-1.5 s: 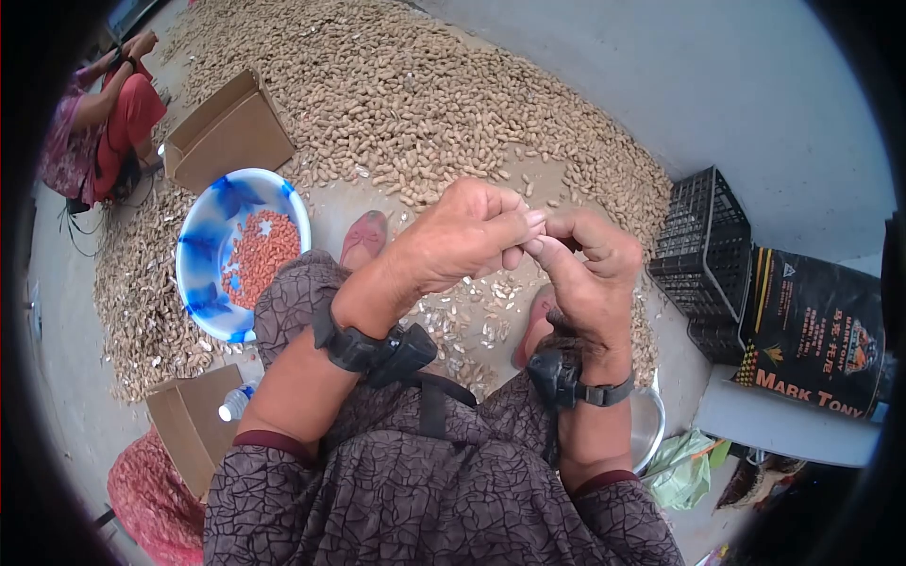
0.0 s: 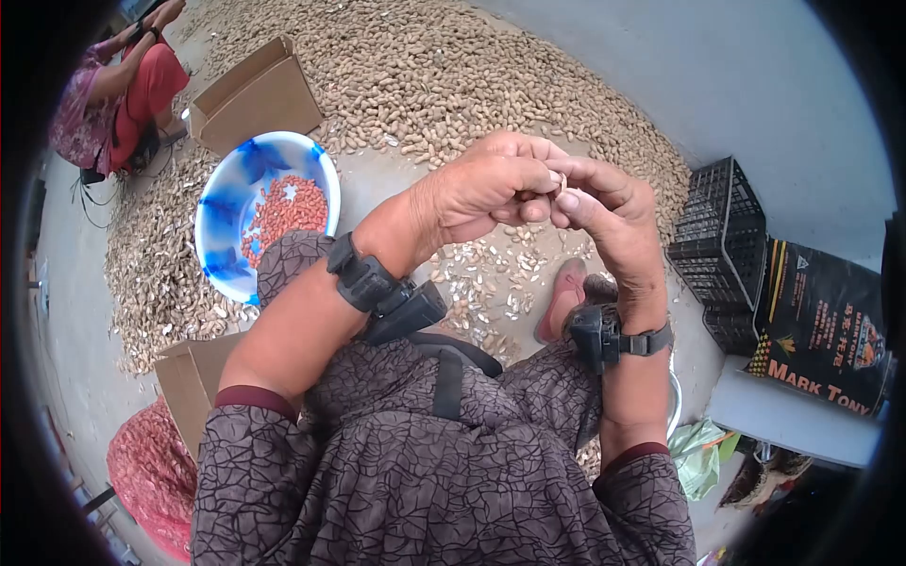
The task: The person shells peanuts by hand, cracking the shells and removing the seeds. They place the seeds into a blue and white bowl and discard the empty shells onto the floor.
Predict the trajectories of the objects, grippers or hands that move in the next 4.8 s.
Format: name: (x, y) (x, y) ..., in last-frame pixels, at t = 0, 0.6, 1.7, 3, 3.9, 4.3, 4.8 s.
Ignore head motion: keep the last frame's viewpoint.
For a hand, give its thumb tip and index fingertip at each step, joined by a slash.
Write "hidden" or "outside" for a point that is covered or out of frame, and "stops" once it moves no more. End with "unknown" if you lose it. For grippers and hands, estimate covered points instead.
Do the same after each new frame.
peanut pod: (559, 185) (529, 183) hidden hidden hidden hidden hidden
handful of red peanut kernels: hidden hidden (461, 145) (405, 105) hidden hidden hidden
left hand: (552, 178)/(576, 179) (531, 175)/(531, 192) (485, 117)/(487, 134) (425, 68)/(441, 75) (464, 132)/(473, 143) (488, 139)/(496, 139) (505, 148)/(517, 142)
right hand: (561, 197)/(551, 168) (528, 192)/(517, 171) (526, 269)/(527, 255) (466, 252)/(468, 243) (517, 174)/(523, 162) (498, 175)/(512, 167) (519, 165)/(518, 162)

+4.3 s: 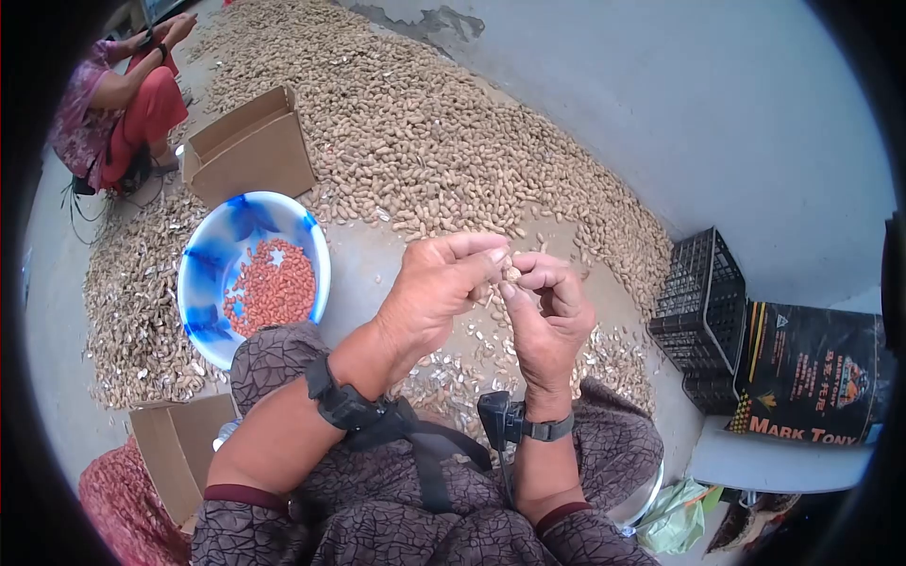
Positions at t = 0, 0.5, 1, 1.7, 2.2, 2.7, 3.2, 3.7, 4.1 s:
peanut pod: (510, 270) (521, 267) (529, 282) (553, 294) (560, 285) (568, 276) (567, 283) (547, 292) hidden
left hand: (505, 255)/(510, 251) (523, 267)/(532, 257) (531, 272)/(537, 288) (556, 290)/(564, 309) (592, 298)/(574, 322) (569, 268)/(587, 280) (559, 265)/(564, 262) (542, 291)/(552, 282) (539, 291)/(549, 281)
right hand: (510, 289)/(525, 283) (532, 280)/(530, 275) (543, 287)/(532, 259) (555, 303)/(523, 269) (581, 298)/(543, 269) (574, 297)/(551, 268) (554, 292)/(556, 289) (534, 300)/(540, 293) (534, 302)/(537, 293)

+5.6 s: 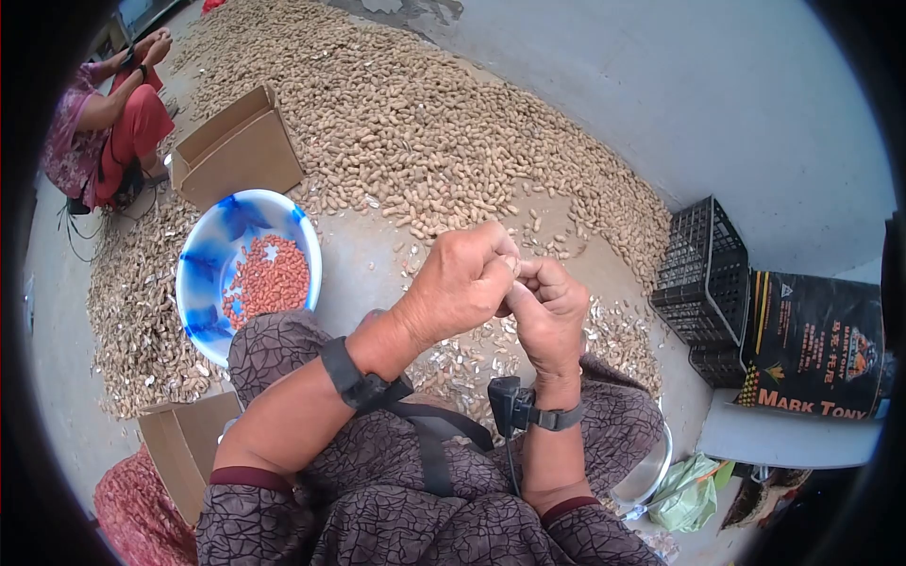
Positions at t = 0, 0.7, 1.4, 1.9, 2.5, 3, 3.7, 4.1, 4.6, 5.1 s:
peanut pod: (515, 267) (521, 273) (516, 265) (508, 267) (501, 271) (500, 273) (503, 265) (508, 266) (504, 281) (504, 301)
left hand: (505, 261)/(506, 264) (511, 267)/(513, 274) (510, 268)/(510, 266) (500, 266)/(500, 266) (484, 269)/(489, 267) (485, 271)/(494, 271) (488, 267)/(497, 276) (485, 257)/(498, 266) (508, 277)/(495, 283) (502, 288)/(491, 302)
right hand: (509, 282)/(507, 275) (510, 289)/(511, 281) (507, 278)/(507, 270) (501, 280)/(503, 275) (498, 286)/(497, 276) (505, 282)/(493, 275) (499, 278)/(500, 276) (507, 283)/(509, 270) (500, 287)/(503, 283) (511, 303)/(510, 297)

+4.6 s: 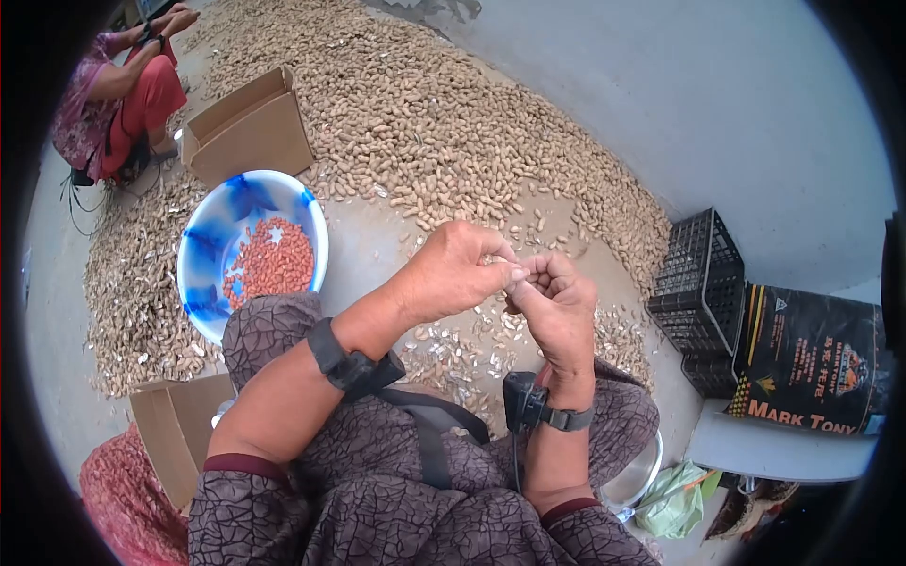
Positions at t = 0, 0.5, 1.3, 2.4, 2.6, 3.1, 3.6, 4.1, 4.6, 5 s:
peanut pod: (518, 270) (518, 289) (537, 268) (541, 285) (540, 285) (533, 271) (546, 280) (544, 283) (530, 263) (532, 265)
left hand: (523, 266)/(509, 272) (517, 276)/(504, 290) (525, 259)/(536, 271) (555, 308)/(546, 309) (556, 306)/(547, 306) (530, 262)/(538, 285) (546, 279)/(548, 297) (538, 283)/(530, 293) (522, 238)/(532, 274) (518, 238)/(530, 283)
right hand: (513, 276)/(516, 272) (525, 291)/(524, 285) (540, 274)/(543, 256) (535, 284)/(530, 257) (534, 282)/(531, 259) (533, 270)/(528, 243) (551, 277)/(531, 265) (547, 284)/(527, 269) (536, 286)/(524, 260) (544, 272)/(530, 255)

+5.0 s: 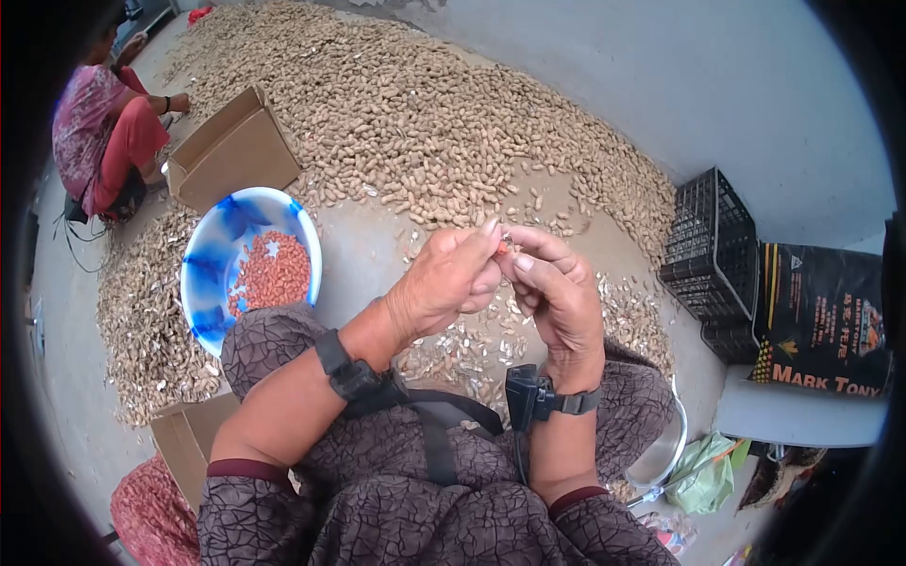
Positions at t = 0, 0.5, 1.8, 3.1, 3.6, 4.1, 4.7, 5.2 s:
handful of red peanut kernels: hidden hidden (374, 180) (388, 192) (423, 192) (430, 201) hidden hidden
left hand: (488, 221)/(509, 268) (512, 240)/(515, 268) (378, 135)/(403, 153) (393, 142)/(411, 164) (428, 150)/(442, 177) (440, 161)/(454, 188) (485, 231)/(475, 249) (497, 253)/(481, 271)
right hand: (522, 254)/(506, 238) (524, 254)/(522, 246) (429, 287)/(424, 279) (484, 374)/(485, 370) (516, 303)/(519, 298) (482, 284)/(486, 283) (486, 256)/(493, 247) (493, 268)/(499, 255)

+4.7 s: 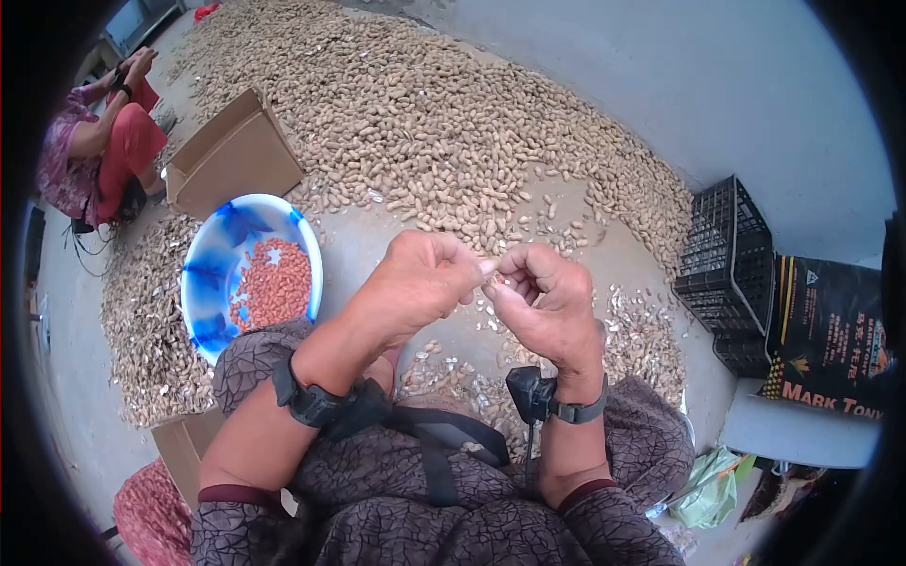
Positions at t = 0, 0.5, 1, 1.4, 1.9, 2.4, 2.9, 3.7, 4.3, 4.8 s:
peanut pod: (493, 277) (502, 298) (522, 293) (547, 285) (494, 293) hidden hidden hidden hidden hidden
peanut pod: hidden hidden hidden hidden hidden hidden hidden (531, 290) (518, 277) (524, 310)
handful of red peanut kernels: hidden hidden hidden hidden (475, 303) (478, 295) (482, 285) hidden hidden hidden
left hand: (493, 260)/(482, 279) (506, 287)/(488, 305) (522, 287)/(517, 311) (521, 279)/(521, 299) (488, 249)/(500, 296) (491, 255)/(500, 281) (498, 243)/(499, 273) (496, 243)/(502, 271) (498, 254)/(501, 281) (528, 300)/(514, 322)
right hand: (494, 286)/(502, 276) (501, 303)/(508, 289) (528, 294)/(531, 283) (558, 284)/(549, 275) (502, 301)/(500, 289) (552, 289)/(544, 290) (549, 310)/(550, 307) (525, 294)/(530, 292) (509, 285)/(526, 275) (502, 318)/(522, 309)

